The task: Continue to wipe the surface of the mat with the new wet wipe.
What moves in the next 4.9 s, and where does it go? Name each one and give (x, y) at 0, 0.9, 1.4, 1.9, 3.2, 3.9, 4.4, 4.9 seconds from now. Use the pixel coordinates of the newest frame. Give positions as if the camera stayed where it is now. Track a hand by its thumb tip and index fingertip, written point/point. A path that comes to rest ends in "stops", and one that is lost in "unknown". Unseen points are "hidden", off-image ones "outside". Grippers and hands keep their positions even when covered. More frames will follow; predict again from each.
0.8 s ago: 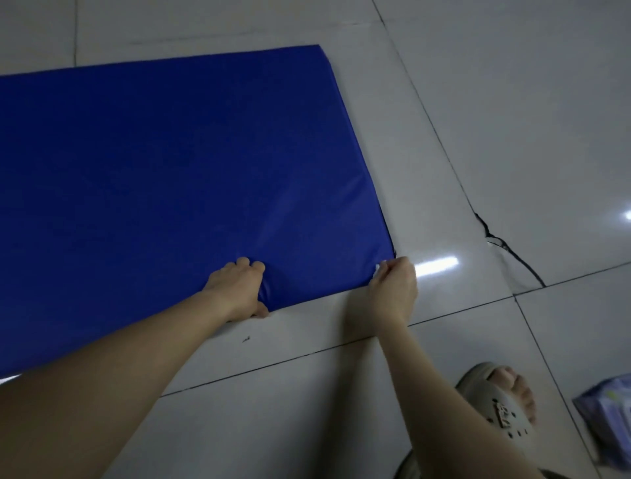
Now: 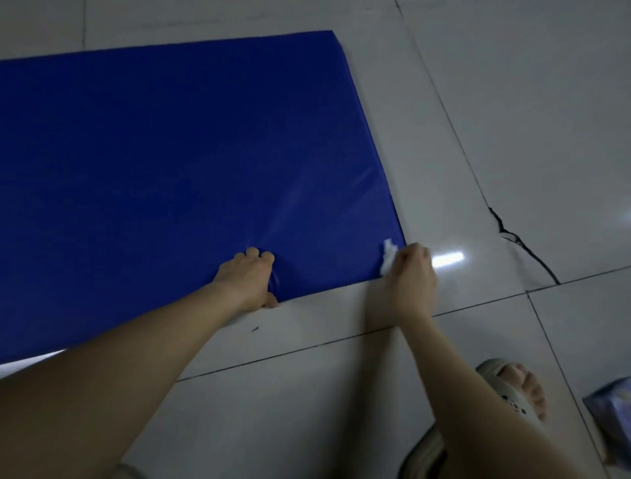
blue gym mat: (192, 178) (192, 178) (192, 178) (192, 178) (192, 178) (22, 206) outside hidden
white wet wipe: (389, 256) (355, 258) (337, 265) (303, 277) hidden hidden (387, 252) hidden
left hand: (279, 300)/(269, 261) (279, 300)/(270, 262) (278, 300)/(268, 263) (281, 300)/(268, 259) (184, 318)/(159, 285) (123, 309)/(126, 297) (104, 306)/(154, 251) unknown
right hand: (396, 251)/(399, 261) (355, 255)/(363, 266) (338, 270)/(340, 277) (305, 281)/(307, 290) (197, 329)/(190, 321) (315, 313)/(315, 308) (398, 233)/(408, 261) unknown

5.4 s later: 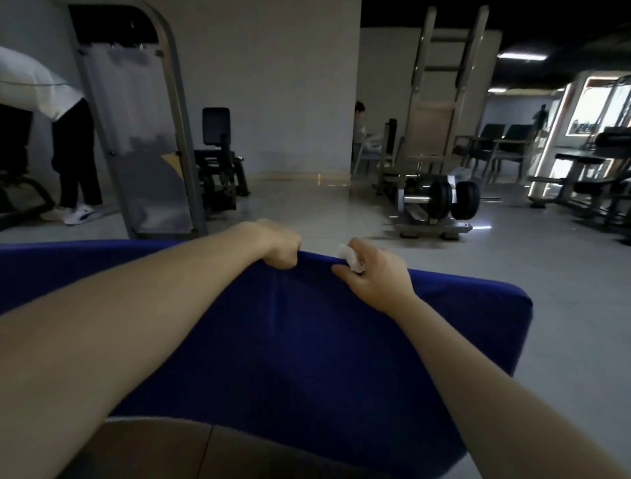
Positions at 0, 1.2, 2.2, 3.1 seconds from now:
blue gym mat: (271, 346) (253, 327) (340, 298) (340, 298)
white wet wipe: (350, 258) (353, 390) (474, 384) hidden
left hand: (284, 259)/(280, 269) (294, 416)/(284, 380) (484, 386)/(478, 387) outside
right hand: (334, 266)/(348, 263) (338, 388)/(343, 389) (480, 388)/(464, 383) unknown

